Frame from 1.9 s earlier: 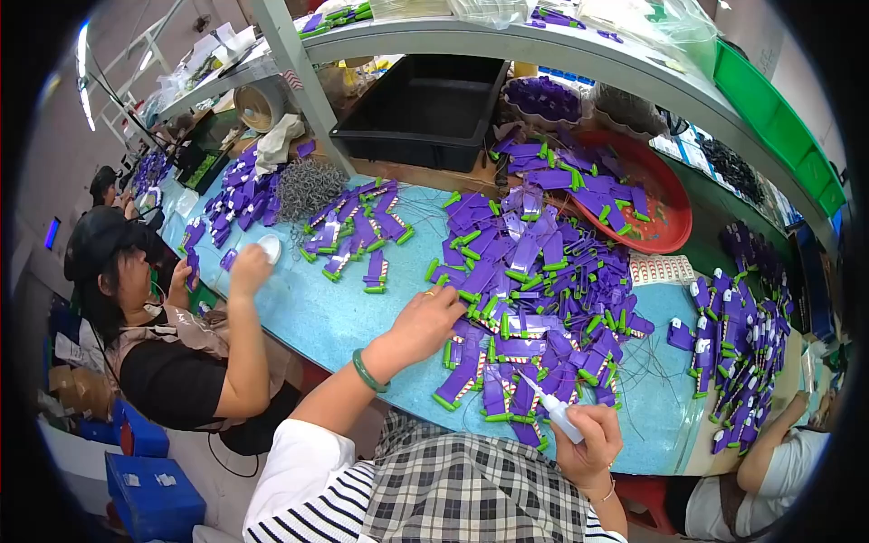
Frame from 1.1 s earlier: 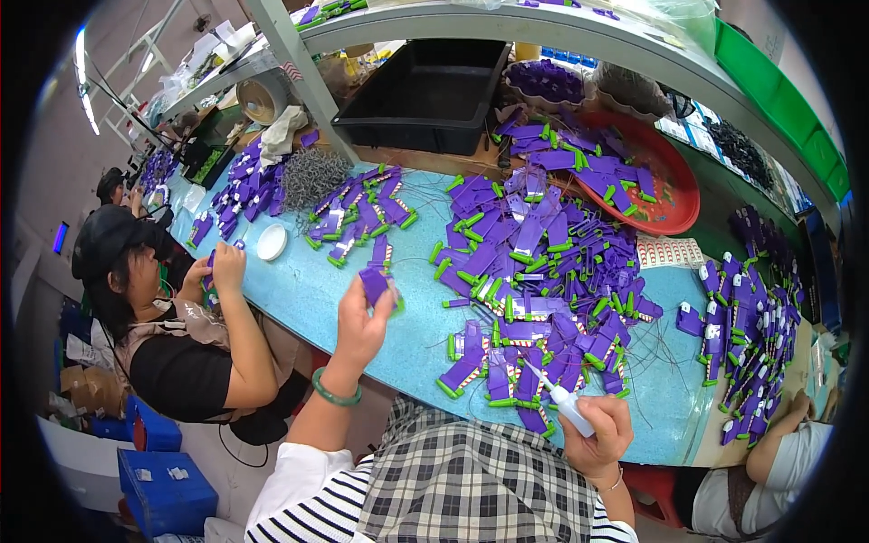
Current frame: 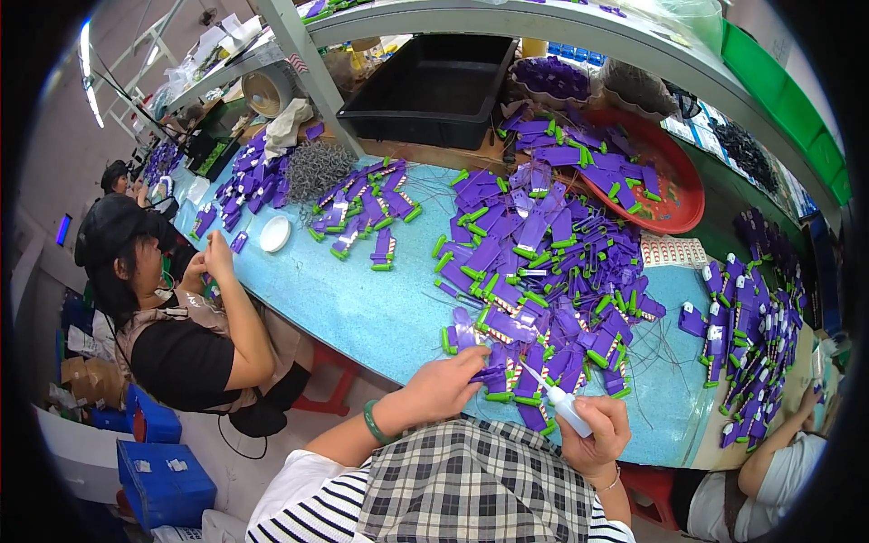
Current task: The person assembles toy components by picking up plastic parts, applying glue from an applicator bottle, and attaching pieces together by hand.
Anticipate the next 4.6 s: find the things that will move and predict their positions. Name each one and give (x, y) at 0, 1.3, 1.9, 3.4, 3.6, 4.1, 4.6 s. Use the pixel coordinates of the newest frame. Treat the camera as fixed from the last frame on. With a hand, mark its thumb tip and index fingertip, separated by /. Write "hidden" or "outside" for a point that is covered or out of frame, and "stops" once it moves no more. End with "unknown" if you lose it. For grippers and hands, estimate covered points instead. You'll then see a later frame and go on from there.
white glue applicator bottle: (566, 409) (548, 404) (570, 391) (558, 394) (556, 394) (555, 398) (549, 399)
bunch of purple and green toy wings: (486, 372) (426, 334) (514, 361) (513, 347) stops
left hand: (480, 387)/(483, 365) (436, 348)/(434, 329) (525, 373)/(535, 349) (525, 364)/(534, 326) (523, 364)/(533, 326) (526, 361)/(527, 326) (523, 364)/(523, 325)
right hand: (553, 414)/(575, 404) (540, 409)/(554, 398) (561, 397)/(576, 385) (555, 399)/(564, 387) (552, 398)/(558, 386) (557, 402)/(558, 390) (553, 403)/(552, 390)

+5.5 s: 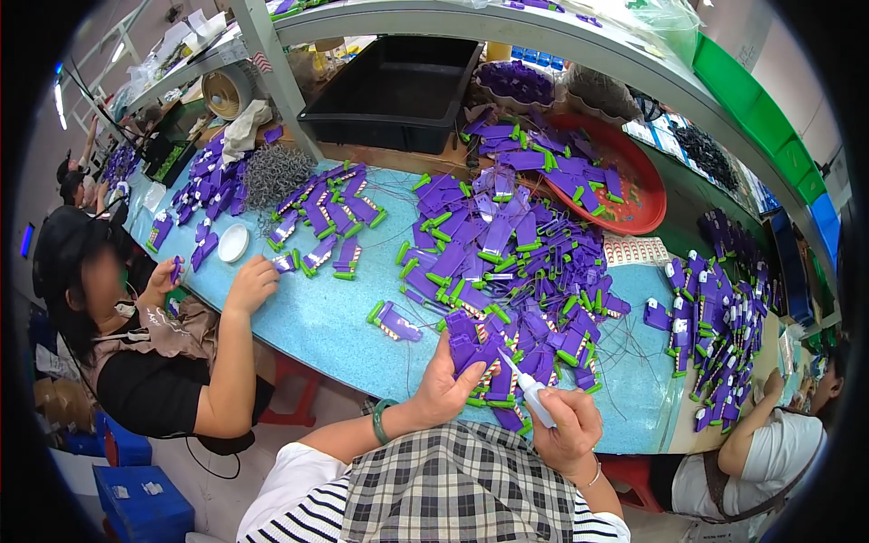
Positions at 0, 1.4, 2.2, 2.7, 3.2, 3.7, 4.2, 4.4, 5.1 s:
bunch of purple and green toy wings: (470, 349) (328, 204) hidden hidden hidden hidden hidden hidden hidden
bunch of purple and green toy wings: hidden hidden (477, 329) (475, 301) (444, 280) (385, 324) (378, 328) (402, 327) (487, 356)
left hand: (481, 363)/(472, 323) (346, 211)/(336, 197) (447, 339)/(465, 327) (459, 310)/(466, 302) (445, 291)/(449, 273) (376, 343)/(382, 325) (373, 344)/(371, 322) (416, 338)/(413, 314) (504, 370)/(516, 349)

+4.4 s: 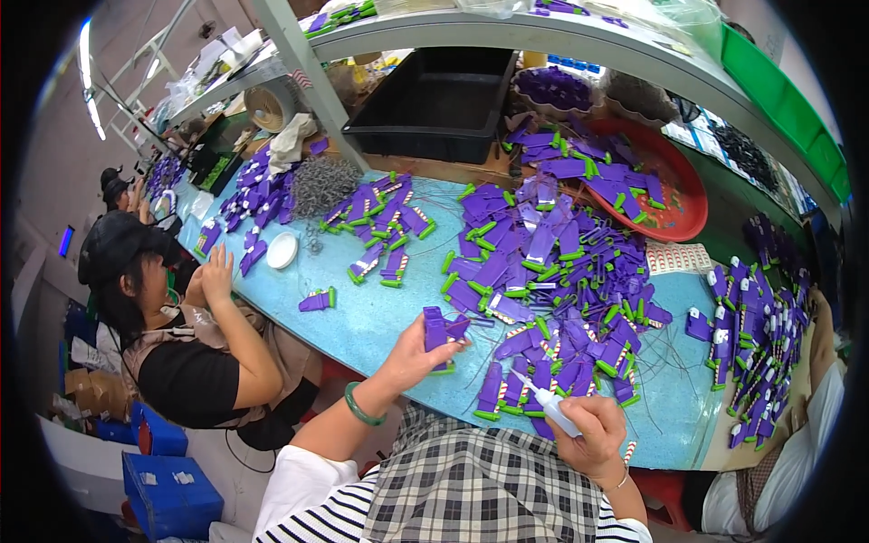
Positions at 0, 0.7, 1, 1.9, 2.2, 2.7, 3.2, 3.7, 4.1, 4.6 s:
white glue applicator bottle: (557, 411) (576, 400) (573, 400) (571, 405) (571, 406) (567, 408) (562, 413) (573, 411) stops
bunch of purple and green toy wings: (443, 334) (524, 364) (523, 368) (533, 369) (532, 369) (524, 365) (531, 359) (524, 354) (520, 364) (525, 358)
left hand: (456, 345)/(454, 322) (540, 378)/(553, 357) (538, 382)/(552, 360) (543, 384)/(552, 352) (542, 386)/(554, 356) (539, 379)/(553, 361) (541, 372)/(544, 337) (538, 370)/(549, 347) (534, 377)/(545, 349) (535, 373)/(537, 336)
right hand: (548, 418)/(561, 406) (568, 405)/(580, 394) (567, 405)/(578, 392) (569, 409)/(574, 396) (571, 411)/(575, 400) (567, 412)/(570, 400) (562, 417)/(567, 407) (569, 415)/(577, 403) stops

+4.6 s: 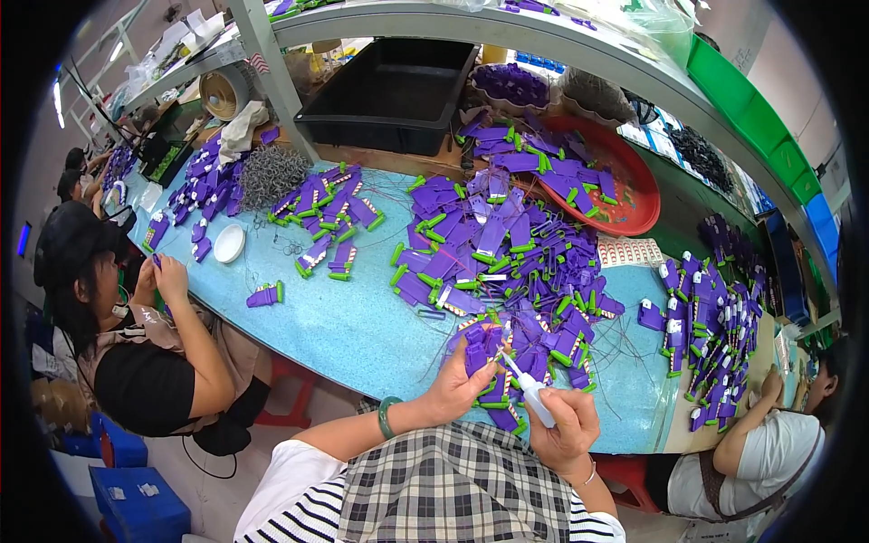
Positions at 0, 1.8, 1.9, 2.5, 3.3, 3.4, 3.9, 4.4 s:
white glue applicator bottle: (536, 398) (558, 403) (559, 403) (555, 409) (553, 407) (549, 409) (545, 405) (542, 403)
bunch of purple and green toy wings: (481, 350) (396, 246) (415, 262) hidden hidden hidden hidden hidden
bunch of purple and green toy wings: hidden hidden hidden hidden (450, 357) (461, 373) (406, 344) (410, 342)
left hand: (492, 365)/(492, 327) (418, 253)/(419, 245) (431, 269)/(433, 261) (452, 322)/(463, 311) (438, 364)/(447, 350) (461, 382)/(469, 363) (409, 375)/(401, 360) (405, 371)/(401, 355)
right hand: (528, 401)/(540, 391) (544, 407)/(565, 399) (545, 407)/(566, 399) (544, 412)/(564, 405) (541, 410)/(561, 402) (540, 411)/(558, 403) (531, 408)/(553, 398) (528, 408)/(550, 397)

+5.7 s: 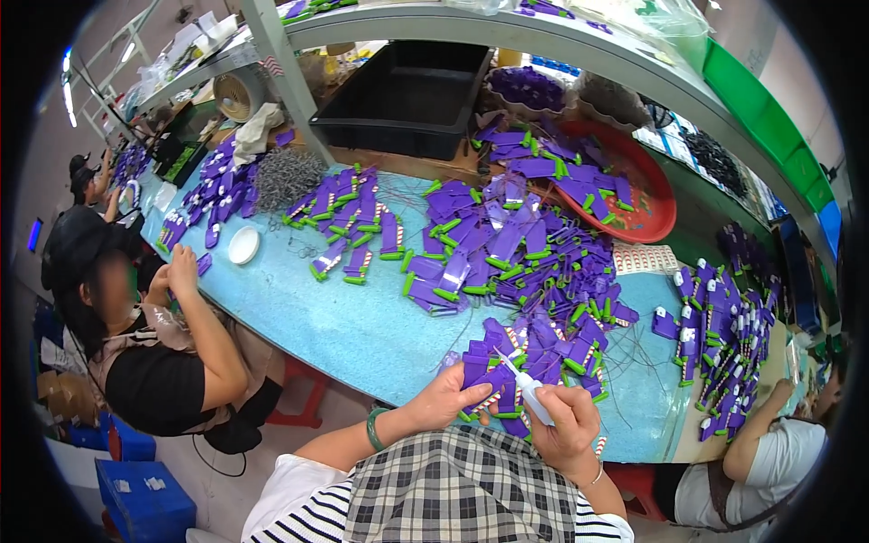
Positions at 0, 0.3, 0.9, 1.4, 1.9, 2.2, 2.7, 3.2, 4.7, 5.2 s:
bunch of purple and green toy wings: (482, 373) (487, 370) (493, 365) (495, 370) (490, 369) (490, 373) (494, 371) (480, 352) (484, 359) (422, 278)
left hand: (491, 387)/(500, 381) (496, 386)/(502, 382) (496, 382)/(507, 354) (498, 384)/(506, 358) (499, 385)/(513, 371) (499, 389)/(513, 375) (503, 382)/(510, 352) (491, 367)/(502, 346) (492, 373)/(491, 338) (432, 289)/(424, 264)

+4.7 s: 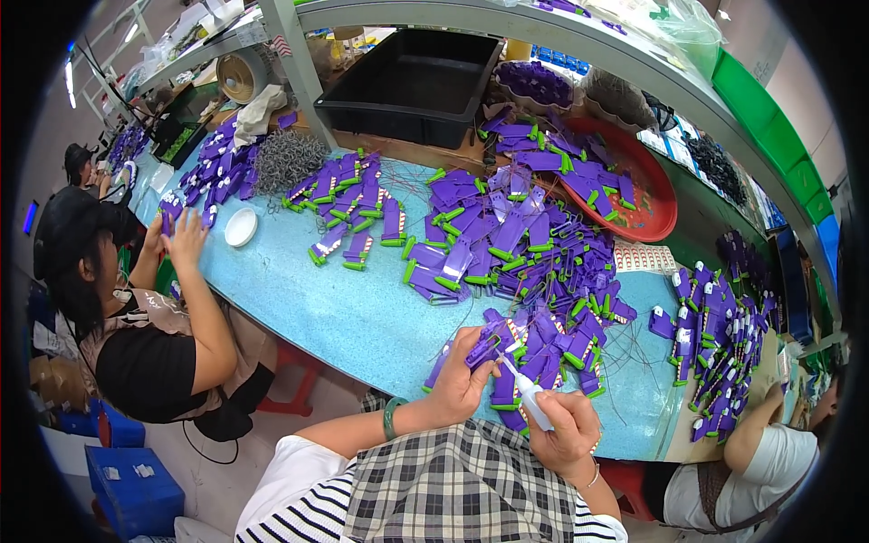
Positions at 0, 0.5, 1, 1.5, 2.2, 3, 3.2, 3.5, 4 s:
white glue applicator bottle: (534, 402) (542, 396) (551, 395) (569, 411) (570, 418) (581, 419) (575, 420) (571, 415) (553, 405)
bunch of purple and green toy wings: (483, 350) (422, 265) hidden hidden hidden hidden hidden hidden hidden
purple toy wing with green tip: (439, 367) (439, 367) (439, 367) (407, 317) hidden hidden hidden hidden hidden
bunch of purple and green toy wings: hidden hidden hidden hidden (470, 359) (491, 409) (478, 408) (421, 377) (407, 358)
left hand: (490, 364)/(491, 329) (432, 278)/(425, 252) (395, 234)/(376, 213) (406, 325)/(405, 317) (461, 385)/(463, 372) (485, 412)/(496, 392) (471, 418)/(482, 401) (418, 392)/(418, 375) (405, 370)/(397, 356)
right hand: (527, 407)/(537, 397) (533, 399)/(545, 390) (540, 400)/(557, 389) (554, 413)/(578, 407) (557, 418)/(580, 414) (566, 419)/(592, 416) (563, 421)/(586, 417) (557, 415)/(580, 412) (541, 408)/(560, 401)

